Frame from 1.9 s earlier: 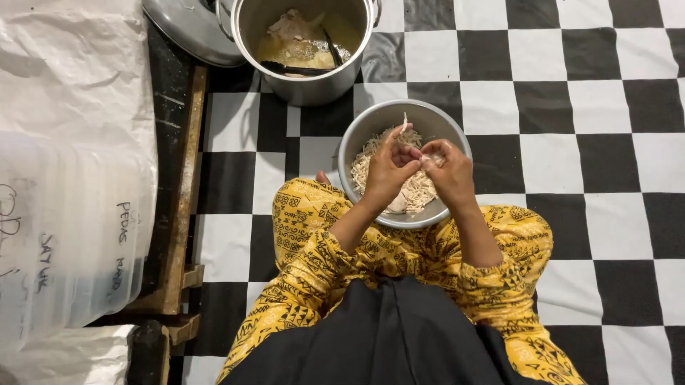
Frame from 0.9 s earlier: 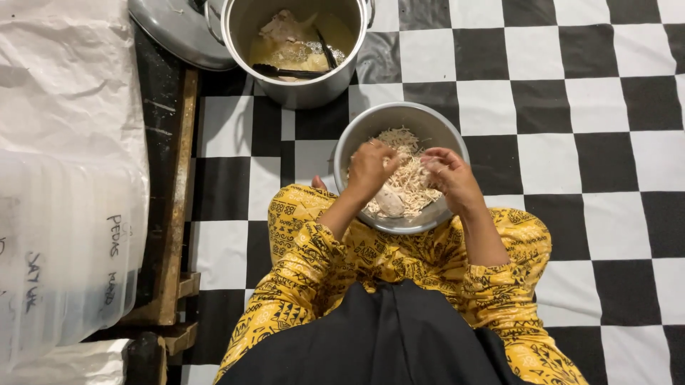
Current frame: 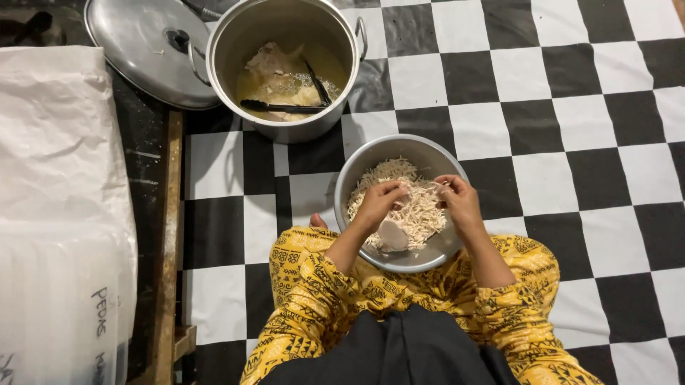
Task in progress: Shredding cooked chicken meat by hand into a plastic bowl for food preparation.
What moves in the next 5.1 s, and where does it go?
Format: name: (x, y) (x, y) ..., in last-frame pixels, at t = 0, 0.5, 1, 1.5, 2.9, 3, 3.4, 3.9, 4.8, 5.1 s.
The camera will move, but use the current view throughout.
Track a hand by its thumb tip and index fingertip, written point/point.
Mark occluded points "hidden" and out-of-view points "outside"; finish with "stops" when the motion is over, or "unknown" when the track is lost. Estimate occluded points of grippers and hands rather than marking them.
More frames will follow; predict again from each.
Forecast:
piece of cooked chicken: (404, 196) (399, 184) (405, 188) (403, 186) (397, 182) (417, 188) (416, 195) (398, 181) hidden hidden
left hand: (406, 189)/(405, 184) (398, 189)/(399, 180) (407, 190)/(405, 186) (409, 190)/(406, 187) (406, 186)/(402, 181) (406, 183)/(399, 169) (409, 196)/(409, 191) (402, 181)/(400, 169) (390, 180)/(387, 177) (383, 184)/(386, 170)
right hand: (437, 191)/(437, 182) (425, 188)/(427, 177) (410, 195)/(414, 186) (426, 186)/(431, 179) (429, 186)/(428, 180) (432, 185)/(425, 178) (416, 195)/(418, 178) (423, 187)/(422, 174) (421, 185)/(424, 187) (402, 185)/(402, 181)

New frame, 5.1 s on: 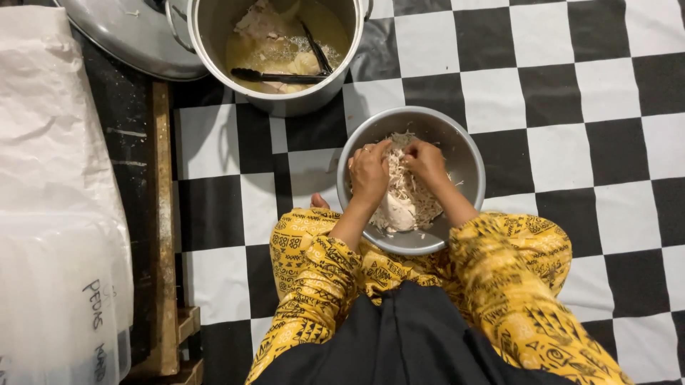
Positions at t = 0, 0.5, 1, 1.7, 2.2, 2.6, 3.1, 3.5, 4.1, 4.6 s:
left hand: (386, 161)/(390, 146) (390, 162)/(394, 149) (390, 161)/(394, 152) (394, 159)/(396, 150) (383, 166)/(382, 168) (403, 178)/(408, 161) (398, 161)/(397, 159) (411, 174)/(406, 169) (410, 167)/(410, 159) (405, 165)/(404, 160)
right hand: (405, 160)/(405, 156) (429, 191)/(426, 189) (415, 161)/(419, 150) (426, 159)/(430, 152) (406, 192)/(406, 186) (412, 176)/(421, 153) (436, 181)/(429, 151) (413, 173)/(420, 147) (415, 168)/(418, 158) (428, 164)/(427, 164)

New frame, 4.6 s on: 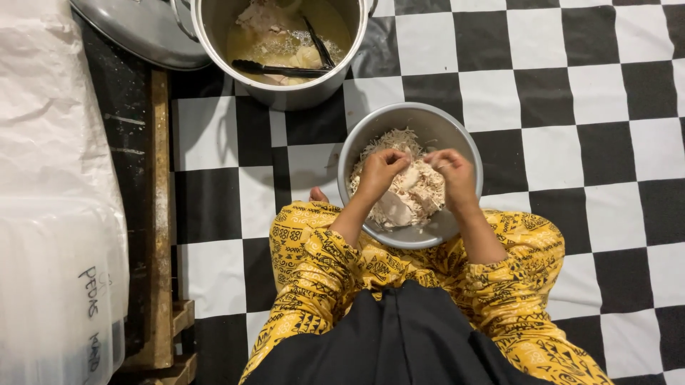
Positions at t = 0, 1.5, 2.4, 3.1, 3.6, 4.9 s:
piece of cooked chicken: (408, 161) (421, 156) hidden hidden hidden hidden
left hand: (410, 164)/(408, 159) (416, 163)/(416, 158) (410, 176)/(411, 164) (412, 170)/(412, 154) (412, 171)/(411, 150) (412, 164)/(396, 134)
right hand: (433, 162)/(432, 163) (423, 160)/(425, 150) (419, 171)/(424, 148) (420, 168)/(423, 154) (425, 168)/(430, 151) (411, 165)/(419, 153)

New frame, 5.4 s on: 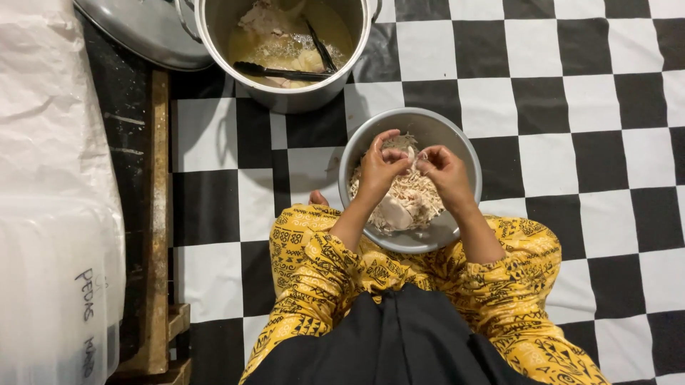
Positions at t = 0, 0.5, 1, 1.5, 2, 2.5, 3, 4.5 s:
left hand: (411, 163)/(396, 132) (409, 162)/(395, 129) (409, 162)/(396, 130) (409, 163)/(397, 130) (395, 162)/(403, 138) (411, 174)/(412, 165) (421, 178)/(422, 160) (411, 164)/(407, 141)
right hand: (416, 166)/(419, 155) (417, 166)/(420, 157) (427, 159)/(426, 153) (423, 162)/(422, 154) (425, 159)/(429, 155) (431, 187)/(432, 169) (427, 176)/(432, 151) (423, 170)/(425, 158)

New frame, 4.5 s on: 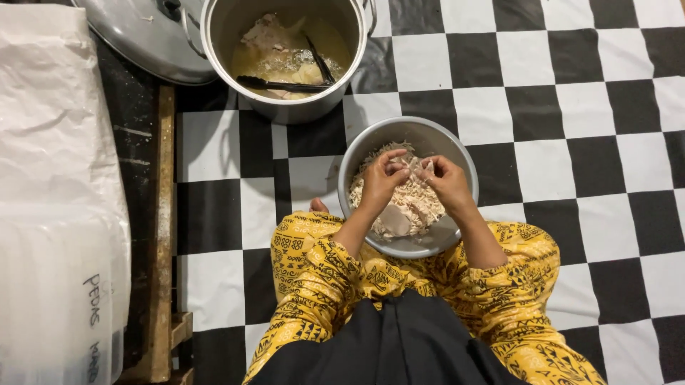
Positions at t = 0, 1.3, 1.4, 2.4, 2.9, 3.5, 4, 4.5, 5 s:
piece of cooked chicken: (415, 167) (412, 170) (414, 167) (418, 169) (403, 160) hidden hidden hidden hidden
left hand: (408, 172)/(403, 150) (415, 176)/(401, 144) (413, 174)/(397, 141) (414, 179)/(402, 142) (407, 172)/(399, 139) (394, 176)/(400, 165) (413, 184)/(406, 158) (413, 176)/(405, 149) (413, 176)/(402, 146)
right hand: (421, 178)/(422, 166) (432, 171)/(432, 155) (430, 173)/(427, 165) (433, 174)/(428, 168) (428, 175)/(426, 161) (403, 191)/(405, 180) (412, 178)/(417, 165) (426, 173)/(425, 169) (437, 173)/(432, 166)

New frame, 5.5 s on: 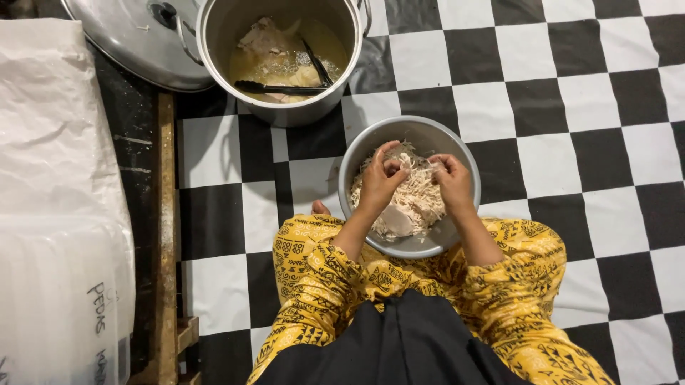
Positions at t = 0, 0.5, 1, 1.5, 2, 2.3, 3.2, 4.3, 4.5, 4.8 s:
left hand: (408, 175)/(398, 145) (410, 176)/(400, 142) (411, 178)/(400, 142) (411, 175)/(401, 139) (413, 177)/(399, 139) (410, 174)/(394, 136) (409, 176)/(396, 139) (407, 174)/(395, 136) (404, 173)/(394, 133) (400, 176)/(389, 130)
right hand: (434, 172)/(431, 161) (434, 172)/(428, 164) (430, 175)/(425, 161) (425, 172)/(425, 159) (417, 174)/(419, 160) (419, 177)/(419, 167) (428, 172)/(426, 157) (428, 172)/(421, 160) (414, 183)/(412, 172) (423, 178)/(416, 169)

